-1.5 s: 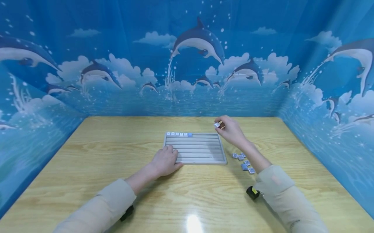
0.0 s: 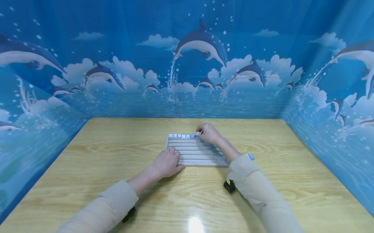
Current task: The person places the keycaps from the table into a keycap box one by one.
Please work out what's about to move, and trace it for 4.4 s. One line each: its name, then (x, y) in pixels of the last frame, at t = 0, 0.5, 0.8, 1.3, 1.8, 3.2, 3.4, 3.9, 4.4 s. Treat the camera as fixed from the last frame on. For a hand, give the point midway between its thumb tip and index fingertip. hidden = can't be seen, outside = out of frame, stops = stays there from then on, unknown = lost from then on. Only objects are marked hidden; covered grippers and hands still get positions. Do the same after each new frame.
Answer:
white keycap: (237, 158) (237, 158) (237, 158) (237, 158) (237, 158) (237, 158) (237, 158) (236, 157) (234, 149)
right hand: (197, 133) (196, 136) (195, 136) (194, 136) (195, 135) (234, 153) (235, 157) (235, 158) (232, 150)

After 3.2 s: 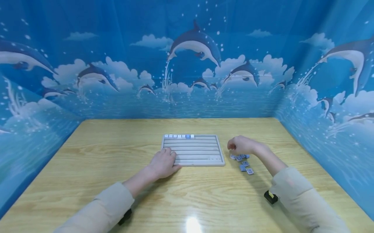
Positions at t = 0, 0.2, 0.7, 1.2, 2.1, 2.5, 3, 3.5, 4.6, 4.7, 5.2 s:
white keycap: (233, 157) (233, 157) (232, 156) (229, 148) (220, 141) (218, 139) (216, 138) (208, 136) (198, 136) stops
right hand: (229, 152) (230, 156) (231, 157) (227, 149) (219, 142) (216, 140) (212, 140) (206, 135) (197, 137) stops

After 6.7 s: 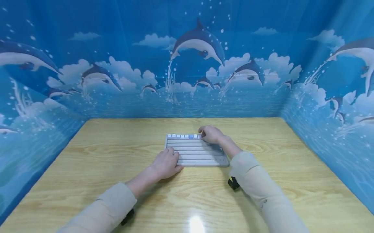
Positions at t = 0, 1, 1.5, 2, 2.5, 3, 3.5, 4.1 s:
white keycap: (246, 156) (246, 156) (243, 150) (240, 145) (237, 140) (232, 136) (226, 135) (217, 131)
right hand: (200, 135) (230, 146) (244, 155) (237, 149) (233, 141) (229, 136) (224, 136) (215, 132)

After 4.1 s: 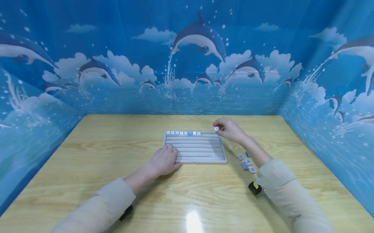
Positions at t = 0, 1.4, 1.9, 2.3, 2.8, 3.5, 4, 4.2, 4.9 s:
white keycap: (217, 129) (205, 133) stops
right hand: (215, 129) (203, 132) (201, 133) (202, 134) (202, 133) (209, 133) (222, 137) (229, 143) (238, 157)

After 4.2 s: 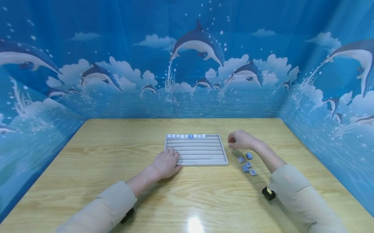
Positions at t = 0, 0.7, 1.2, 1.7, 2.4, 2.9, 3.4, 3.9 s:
white keycap: (241, 160) hidden hidden (234, 150) (228, 146) (223, 140) (219, 136) (217, 135)
right hand: (228, 145) (238, 159) (236, 154) (234, 153) (226, 146) (222, 141) (218, 137) (215, 137)

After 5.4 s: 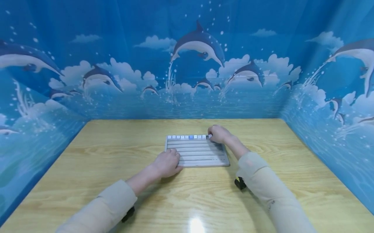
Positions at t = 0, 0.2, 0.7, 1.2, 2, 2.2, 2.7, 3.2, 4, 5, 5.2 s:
blue keycap: (250, 157) (250, 157) (250, 157) (250, 157) (250, 157) (250, 157) (250, 157) (250, 157) (248, 157) (237, 139) (235, 138)
right hand: (209, 137) (209, 136) (208, 137) (208, 138) (207, 137) (208, 137) (220, 139) (239, 150) (247, 154) (236, 140) (233, 138)

